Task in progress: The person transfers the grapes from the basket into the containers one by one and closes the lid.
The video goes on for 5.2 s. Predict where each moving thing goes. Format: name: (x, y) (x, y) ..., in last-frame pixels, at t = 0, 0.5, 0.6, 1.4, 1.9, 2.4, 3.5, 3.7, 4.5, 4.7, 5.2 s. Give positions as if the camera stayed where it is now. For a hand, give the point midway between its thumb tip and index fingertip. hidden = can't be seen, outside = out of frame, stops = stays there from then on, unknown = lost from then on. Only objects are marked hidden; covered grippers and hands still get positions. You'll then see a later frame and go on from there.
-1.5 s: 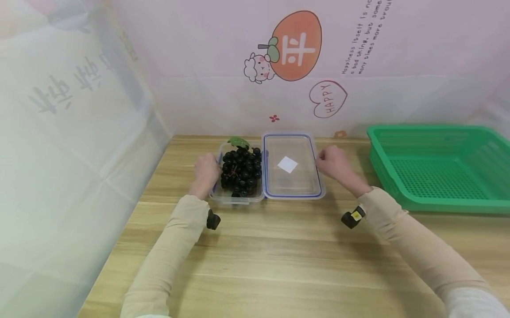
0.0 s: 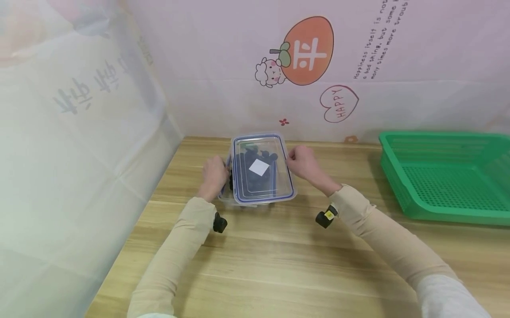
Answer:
clear plastic lid with blue rim: (262, 169) (257, 169) (258, 169) (251, 161) (251, 151) (250, 139) (255, 135) (256, 141) (251, 162) (249, 164) (250, 166)
left hand: (230, 172) (230, 169) (231, 165) (226, 150) (225, 144) (226, 141) (229, 142) (231, 146) (232, 157) (230, 159) (231, 164)
right hand: (294, 163) (291, 164) (292, 163) (284, 148) (285, 146) (284, 142) (286, 142) (286, 147) (279, 169) stops

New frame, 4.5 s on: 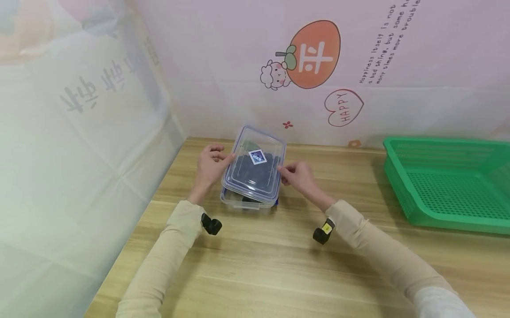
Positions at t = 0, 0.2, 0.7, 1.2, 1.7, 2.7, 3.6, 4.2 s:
clear plastic lid with blue rim: (255, 163) (253, 165) (253, 168) (250, 171) (249, 171) (248, 173) (248, 172) hidden
left hand: (236, 158) (234, 160) (235, 165) (232, 168) stops

